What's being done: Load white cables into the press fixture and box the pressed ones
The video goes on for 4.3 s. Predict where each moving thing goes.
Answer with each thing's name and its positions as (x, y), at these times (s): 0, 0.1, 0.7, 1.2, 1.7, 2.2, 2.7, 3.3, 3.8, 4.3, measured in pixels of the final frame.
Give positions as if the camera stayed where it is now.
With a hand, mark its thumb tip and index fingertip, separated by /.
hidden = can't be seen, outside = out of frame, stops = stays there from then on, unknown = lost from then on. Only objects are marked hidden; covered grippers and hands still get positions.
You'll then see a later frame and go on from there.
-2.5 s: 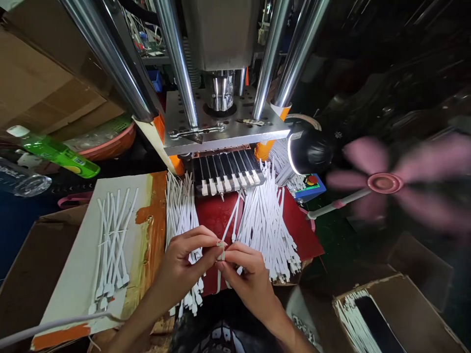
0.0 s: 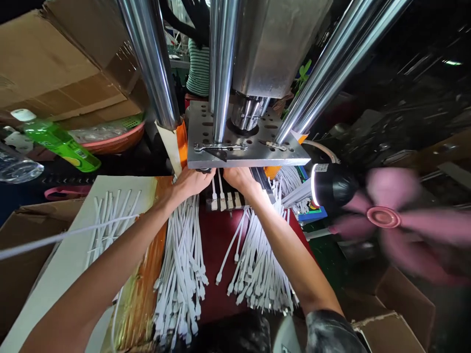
pair of white cables: hidden hidden (229, 263) (222, 289) (237, 289) (233, 299) (224, 288) (235, 190) (232, 184) (231, 181)
left hand: (213, 173)/(212, 175) (205, 189)/(201, 190) (198, 251)/(188, 267) (230, 298)/(228, 315) (235, 332)/(238, 299) (237, 286)/(244, 289) (228, 270)/(232, 279) (217, 177)/(218, 170) (229, 209)/(232, 197) (236, 212)/(237, 197)

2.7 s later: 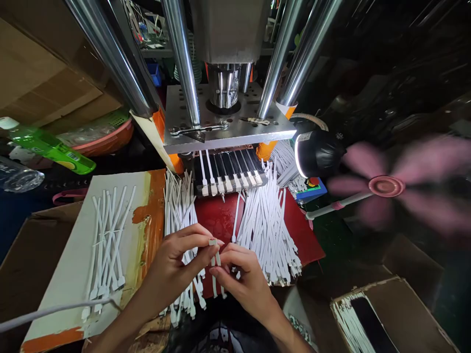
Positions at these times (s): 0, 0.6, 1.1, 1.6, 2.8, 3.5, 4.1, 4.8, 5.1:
pair of white cables: (216, 261) (224, 172) (222, 167) (221, 164) stops
pair of white cables: hidden hidden hidden hidden (238, 216) (221, 260) (230, 259) (221, 254) (231, 204)
left hand: (215, 243)/(219, 251) (205, 161)/(207, 154) (220, 192)/(223, 179) (228, 193)/(228, 179) (178, 232)/(171, 247) (220, 245)/(225, 259) (228, 264)/(229, 257) (219, 221)/(220, 228) (216, 168)/(215, 175)
right hand: (210, 265)/(214, 275) (215, 162)/(228, 170) (217, 155)/(227, 161) (228, 155)/(227, 158) (240, 230)/(240, 236) (241, 314)/(234, 320) (222, 257)/(217, 267) (217, 273)/(219, 280) (235, 235)/(247, 245)

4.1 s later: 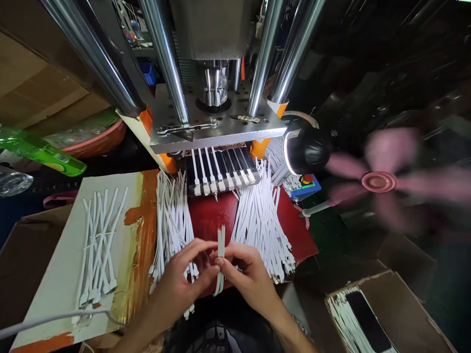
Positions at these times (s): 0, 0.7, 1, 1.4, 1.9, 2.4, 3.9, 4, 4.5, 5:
pair of white cables: (221, 259) (212, 254) (222, 204) (228, 164) (230, 159) (230, 166) (228, 161) stops
pair of white cables: hidden hidden hidden hidden hidden hidden (215, 264) (212, 261) (217, 259) (231, 264)
left hand: (220, 263)/(221, 257) (210, 220)/(211, 228) (207, 167)/(207, 174) (225, 184)/(231, 171) (236, 190)/(236, 175) (232, 164)/(228, 154) (201, 251)/(198, 270) (213, 261)/(210, 281) (228, 297)/(231, 307) (232, 299)/(229, 313)
right hand: (212, 257)/(208, 266) (209, 272)/(211, 280) (226, 234)/(238, 244) (222, 158)/(227, 164) (229, 159)/(227, 157) (236, 155)/(228, 151) (229, 276)/(230, 280) (220, 285)/(221, 292) (222, 273)/(222, 280) (230, 275)/(230, 281)

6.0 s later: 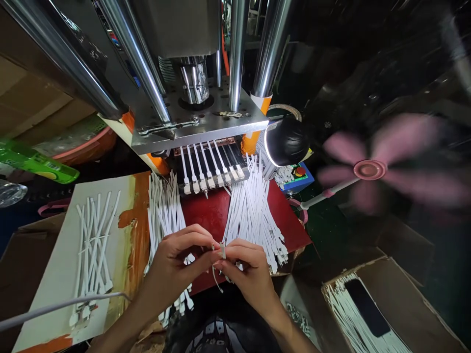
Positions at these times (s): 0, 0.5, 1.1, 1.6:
pair of white cables: (219, 259) (212, 248) (237, 153) (233, 155)
left hand: (220, 249)/(220, 254) (211, 214)/(208, 221) (208, 150)/(207, 149) (230, 181)/(236, 170)
right hand: (212, 260)/(212, 263) (202, 265)/(209, 274) (229, 174)/(239, 175) (225, 158)/(231, 159)

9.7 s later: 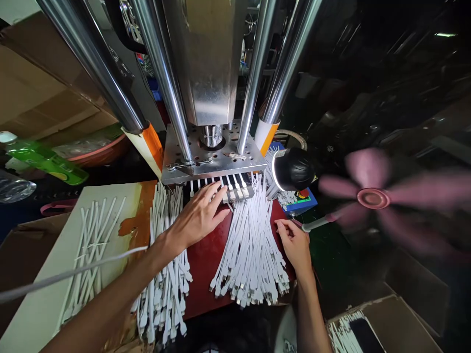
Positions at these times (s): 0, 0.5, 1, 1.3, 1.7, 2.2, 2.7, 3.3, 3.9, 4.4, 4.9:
bunch of joined white cables: hidden hidden hidden hidden hidden hidden hidden (210, 176) outside (237, 328) outside
left hand: (226, 210)/(229, 190) (163, 329)/(153, 285) (163, 323)/(158, 283) (158, 320)/(151, 283) (156, 317)/(145, 281) (158, 294)/(149, 268) (163, 293)/(153, 270) (158, 309)/(150, 284) outside/(236, 314) (238, 344)/outside outside
right hand: (279, 222)/(274, 223) (276, 223)/(274, 222) (276, 224)/(273, 223) (276, 224)/(274, 223) (273, 225)/(272, 226) (233, 189)/(229, 183) unknown

